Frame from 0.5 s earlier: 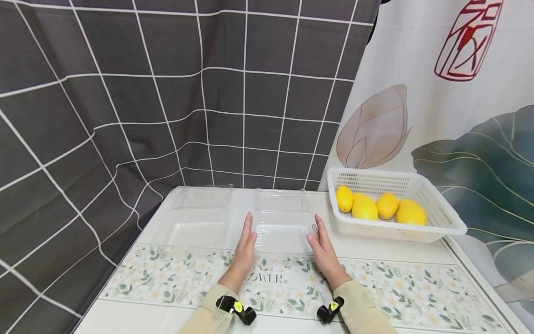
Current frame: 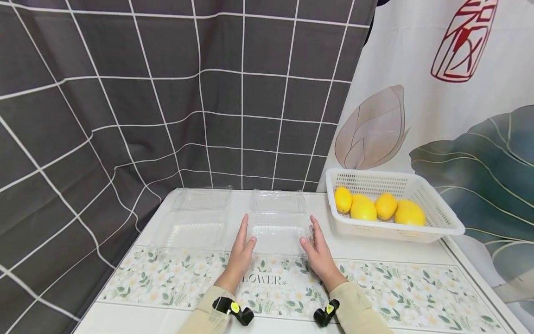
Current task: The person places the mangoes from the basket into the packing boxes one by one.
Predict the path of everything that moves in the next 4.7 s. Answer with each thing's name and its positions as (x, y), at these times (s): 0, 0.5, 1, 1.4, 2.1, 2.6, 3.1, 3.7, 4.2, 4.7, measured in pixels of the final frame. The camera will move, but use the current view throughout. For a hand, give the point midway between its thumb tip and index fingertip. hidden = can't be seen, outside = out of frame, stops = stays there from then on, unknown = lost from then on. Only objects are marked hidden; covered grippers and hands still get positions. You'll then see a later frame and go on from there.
right hand: (311, 227) (316, 225) (324, 192) (353, 157) (362, 171) (354, 179) unknown

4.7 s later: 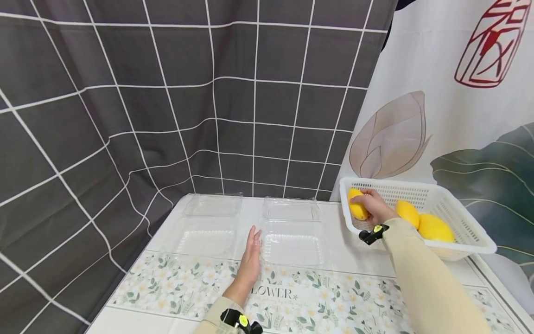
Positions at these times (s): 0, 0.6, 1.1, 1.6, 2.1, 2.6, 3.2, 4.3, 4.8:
small yellow mango: (358, 204) (344, 192) (321, 199) (301, 212) (287, 232) (281, 247) (279, 250) stops
right hand: (360, 196) (345, 184) (322, 193) (300, 207) (284, 230) (277, 247) (274, 251) (273, 235) (288, 215)

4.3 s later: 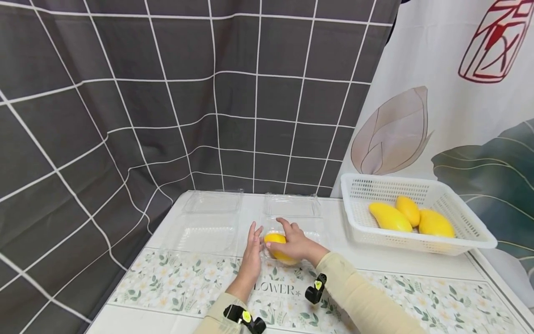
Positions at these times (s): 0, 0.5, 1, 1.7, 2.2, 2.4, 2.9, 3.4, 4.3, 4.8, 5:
large yellow mango: (390, 217) (390, 217) (390, 217) (390, 217) (390, 217) (390, 218) (388, 217) (388, 215) (364, 193) (338, 193) (327, 199)
right hand: (275, 231) (290, 212) (336, 177) (387, 199) (392, 211) (393, 214) (392, 220) (393, 214) (370, 192) (344, 196) (334, 202)

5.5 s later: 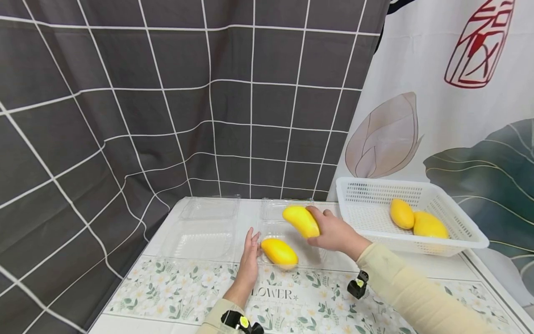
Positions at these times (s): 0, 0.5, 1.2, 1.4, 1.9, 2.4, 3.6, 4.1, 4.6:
large yellow mango: (302, 222) (297, 232) (295, 239) (295, 241) (296, 243) (300, 247) stops
left hand: (257, 235) (256, 235) (256, 234) (256, 235) (256, 234) (255, 230) (262, 221) (261, 220) (257, 219)
right hand: (311, 225) (305, 233) (302, 240) (303, 243) (302, 243) (328, 223) (326, 222) (326, 220) (327, 214)

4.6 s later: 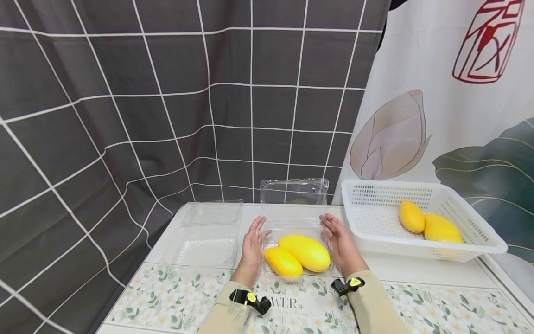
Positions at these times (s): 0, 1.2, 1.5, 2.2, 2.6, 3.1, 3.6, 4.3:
small yellow mango: (284, 263) (284, 263) (283, 260) (287, 247) (285, 244) (285, 244) (285, 243) (283, 238)
large yellow mango: (305, 253) (305, 253) (304, 250) (304, 237) (303, 235) (303, 234) (303, 234) (302, 229)
clear plastic clamshell box: (295, 245) (298, 250) (297, 247) (296, 236) (295, 235) stops
left hand: (260, 224) (267, 222) (271, 227) (274, 228) (274, 231) (275, 234) (270, 237) (263, 235)
right hand: (332, 218) (338, 220) (335, 220) (329, 226) (329, 229) (329, 232) (330, 231) (335, 230)

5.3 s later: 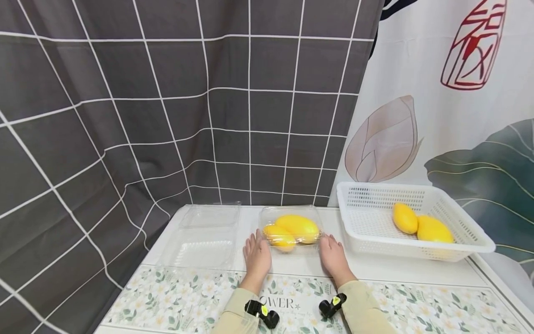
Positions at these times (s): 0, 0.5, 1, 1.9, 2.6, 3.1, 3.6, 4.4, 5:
small yellow mango: (279, 238) (279, 238) (279, 239) (285, 260) (303, 281) (331, 290) (363, 293) (400, 294) (401, 292)
large yellow mango: (298, 229) (298, 229) (298, 229) (304, 249) (326, 270) (356, 278) (387, 281) (424, 283) (426, 282)
clear plastic clamshell box: (290, 231) (290, 231) (290, 231) (296, 250) (318, 272) (348, 282) (379, 285) (417, 287) (419, 287)
left hand: (261, 236) (256, 230) (260, 230) (260, 248) (276, 267) (303, 276) (335, 280) (373, 280) (370, 279)
right hand: (330, 236) (334, 226) (331, 226) (343, 243) (369, 266) (400, 273) (434, 279) (477, 283) (494, 280)

